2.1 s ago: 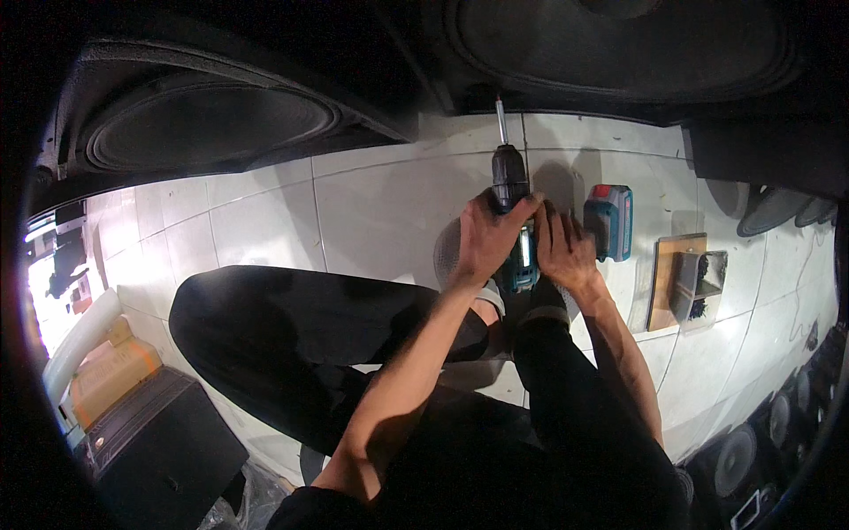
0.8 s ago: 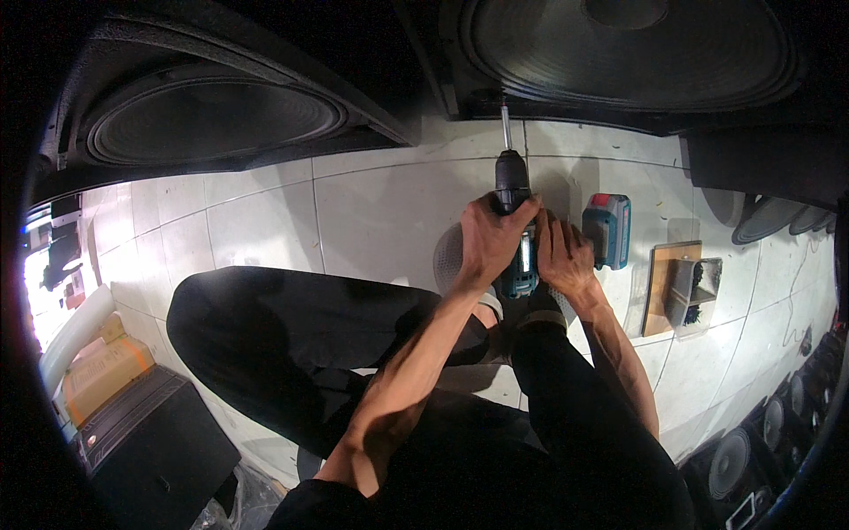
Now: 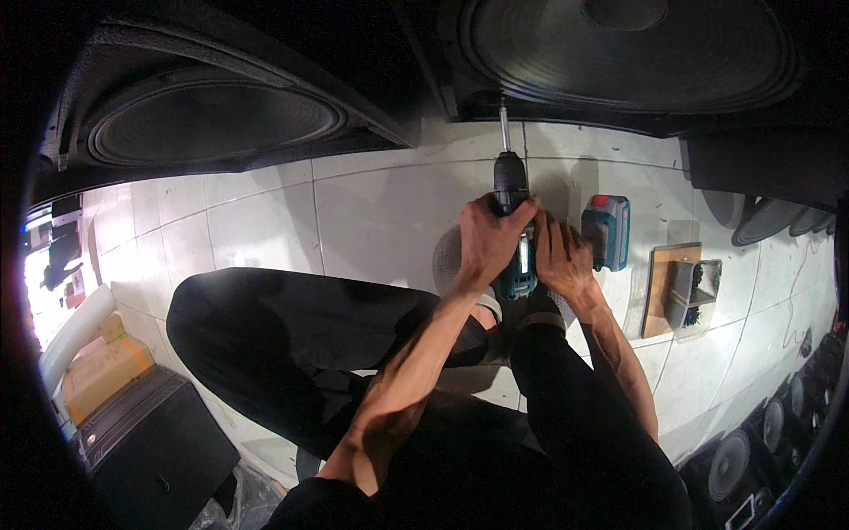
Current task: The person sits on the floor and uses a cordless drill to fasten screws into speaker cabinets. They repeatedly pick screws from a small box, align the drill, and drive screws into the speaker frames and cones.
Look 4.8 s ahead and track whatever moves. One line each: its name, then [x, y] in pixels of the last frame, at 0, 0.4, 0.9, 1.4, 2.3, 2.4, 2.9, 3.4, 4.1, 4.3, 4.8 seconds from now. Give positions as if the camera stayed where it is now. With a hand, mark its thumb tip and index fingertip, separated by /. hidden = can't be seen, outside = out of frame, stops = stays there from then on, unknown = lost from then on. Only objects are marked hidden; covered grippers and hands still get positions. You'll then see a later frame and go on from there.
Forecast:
teal cordless drill: [520, 236] [521, 237] [520, 235] [518, 232] [518, 228] [517, 226] [519, 227] [522, 239] [636, 338] [631, 357] [624, 368]
left hand: [534, 203]/[517, 219] [535, 203]/[515, 219] [536, 201]/[517, 215] [533, 199]/[514, 208] [532, 188]/[520, 202] [534, 190]/[523, 199] [528, 184]/[524, 200] [526, 181]/[523, 201] [492, 108]/[476, 86] [489, 107]/[473, 90] [505, 113]/[463, 85]
right hand: [542, 232]/[541, 208] [542, 232]/[541, 207] [540, 231]/[540, 207] [544, 229]/[541, 200] [549, 226]/[541, 192] [548, 225]/[542, 192] [552, 227]/[542, 193] [556, 244]/[548, 207] [616, 346]/[629, 330] [614, 362]/[624, 351] [611, 388]/[622, 370]

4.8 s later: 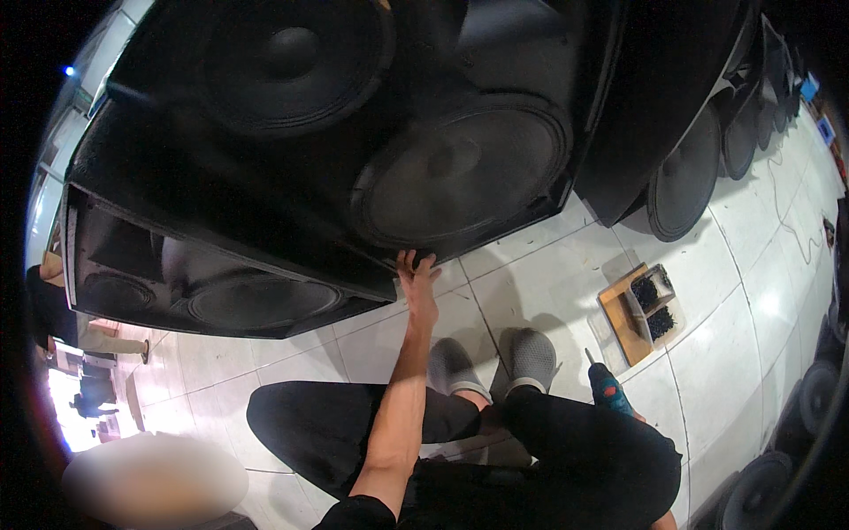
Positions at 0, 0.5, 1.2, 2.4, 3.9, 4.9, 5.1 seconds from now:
teal cordless drill: [610, 395] [600, 384] [622, 386] [620, 397] [704, 318] [770, 310] [771, 303]
left hand: [428, 260]/[405, 250] [438, 248]/[402, 229] [445, 157]/[414, 118] [417, 120]/[426, 99] [412, 117]/[409, 100] [348, 134]/[323, 124] [352, 135]/[325, 131]
right hand: [604, 416]/[612, 398] [610, 416]/[619, 397] [602, 430]/[611, 413] [610, 414]/[611, 412] [692, 328]/[698, 320] [761, 312]/[761, 319] [762, 305]/[762, 313]

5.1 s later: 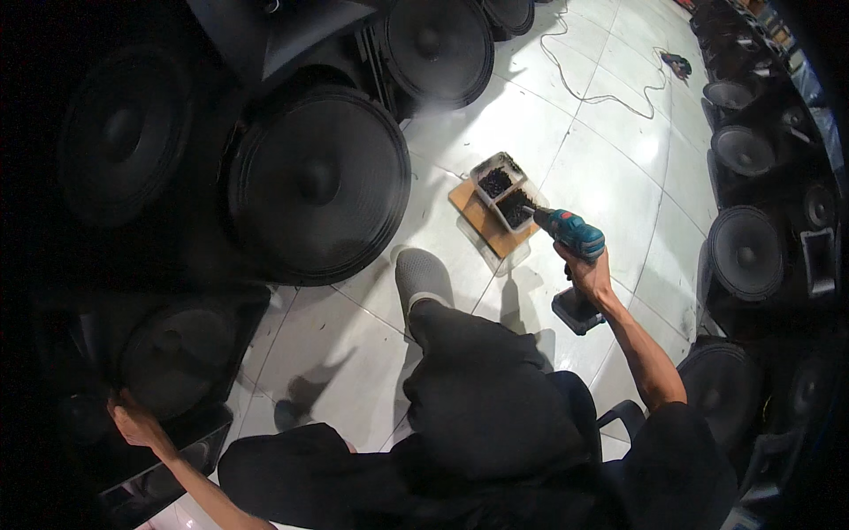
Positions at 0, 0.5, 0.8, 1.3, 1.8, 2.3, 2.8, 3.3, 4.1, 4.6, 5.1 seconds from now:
teal cordless drill: [573, 233] [596, 214] [668, 191] [700, 88] [616, 86] [624, 83] [646, 111] [635, 94] [571, 144] [576, 150] [557, 65]
small black screw: hidden hidden [547, 151] [443, 62] [337, 119] [337, 118] [409, 118] hidden hidden hidden hidden
left hand: [119, 391]/[112, 392] [119, 397]/[113, 401] [133, 411]/[119, 404] [344, 61]/[453, 50] [298, 124]/[323, 93] [309, 129]/[339, 89] [372, 95]/[412, 61] [250, 227]/[239, 215] [217, 253]/[190, 234] [190, 177]/[101, 142] [181, 171]/[100, 116]
right hand: [556, 246]/[564, 252] [582, 237]/[586, 234] [640, 218]/[638, 198] [716, 148]/[650, 110] [626, 147]/[570, 115] [631, 155]/[571, 121] [653, 164]/[610, 131] [622, 116]/[610, 116] [551, 153]/[551, 142] [570, 194]/[573, 181] [490, 125]/[478, 127]

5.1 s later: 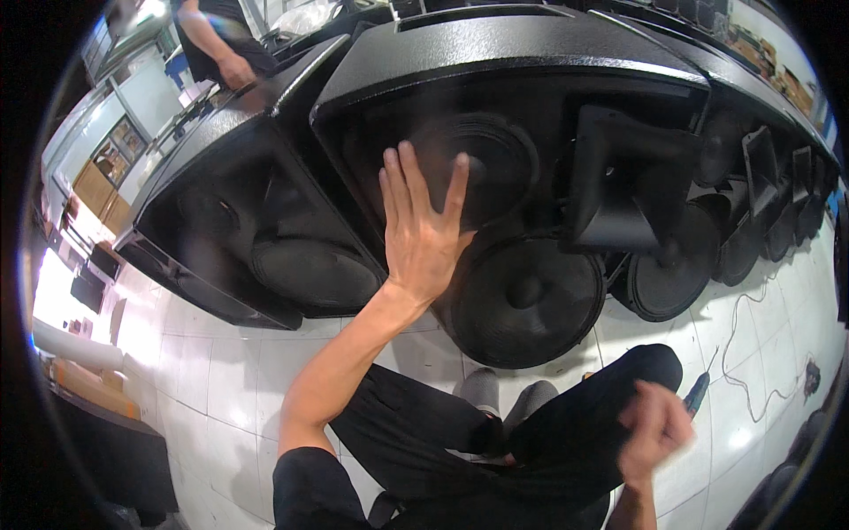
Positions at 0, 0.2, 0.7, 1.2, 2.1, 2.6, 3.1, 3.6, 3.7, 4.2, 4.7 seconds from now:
teal cordless drill: [695, 396] [695, 396] [695, 396] [695, 396] [687, 402] [719, 404] [584, 425] [527, 407] [522, 406] [524, 399] [530, 398]
small black screw: hidden hidden hidden hidden hidden hidden [526, 230] [509, 209] [511, 203] stops
left hand: [470, 228]/[464, 156] [468, 227]/[451, 159] [472, 221]/[422, 150] [465, 219]/[415, 150] [450, 214]/[411, 152] [456, 217]/[416, 150] [465, 217]/[412, 147] stops
right hand: [640, 389]/[635, 383] [523, 260]/[541, 243] [511, 259]/[537, 216] [738, 419]/[746, 413] [649, 414]/[661, 405] [675, 428]/[682, 420] [579, 430]/[600, 383] [552, 377]/[573, 337] [553, 372]/[572, 333] [544, 375]/[569, 329] [547, 372]/[571, 325]

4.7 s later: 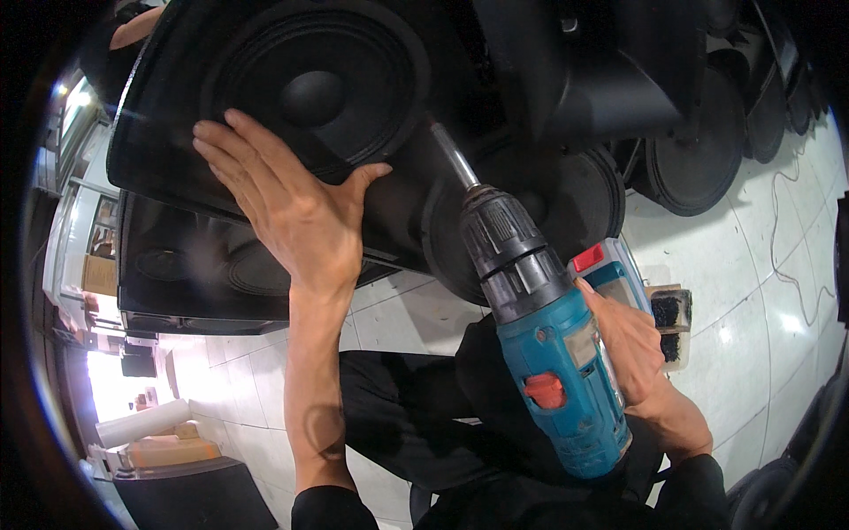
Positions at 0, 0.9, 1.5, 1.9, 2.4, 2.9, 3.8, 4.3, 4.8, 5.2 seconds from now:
teal cordless drill: [554, 352] [549, 358] [556, 354] [554, 356] [553, 354] [550, 358] [523, 385] [559, 359] [565, 312] [570, 301]
small black screw: [428, 114] [430, 113] [432, 121] [433, 123] [431, 118] [430, 119] [420, 114] [376, 65] [352, 34] [360, 37]
right hand: [553, 348]/[576, 279] [549, 357]/[577, 280] [555, 354]/[579, 282] [550, 356]/[577, 286] [550, 354]/[578, 278] [553, 350]/[579, 281] [564, 345]/[572, 289] [578, 357]/[593, 288] [567, 325]/[582, 240] [560, 320]/[577, 232]

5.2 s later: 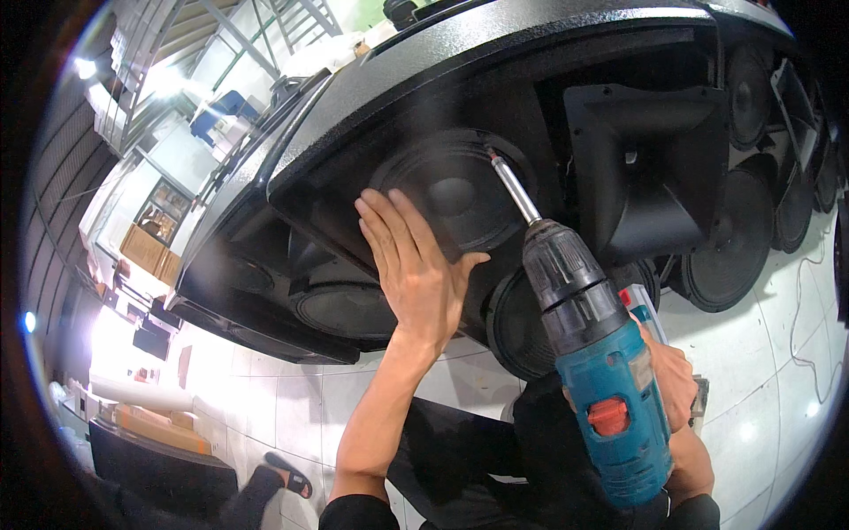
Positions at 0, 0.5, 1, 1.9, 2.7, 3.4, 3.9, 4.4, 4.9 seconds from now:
teal cordless drill: [605, 374] [631, 367] [652, 352] [658, 349] [682, 333] [671, 350] [665, 345] [658, 347] [654, 333]
small black screw: [488, 148] [497, 146] [498, 144] [506, 143] [504, 132] [511, 125] [513, 126] [510, 127] [505, 126]
right hand: [596, 383]/[617, 319] [594, 389]/[613, 347] [612, 388]/[635, 352] [618, 388]/[649, 351] [617, 374]/[654, 345] [637, 374]/[655, 354] [644, 355]/[661, 360] [643, 367]/[646, 345] [608, 368]/[643, 339]

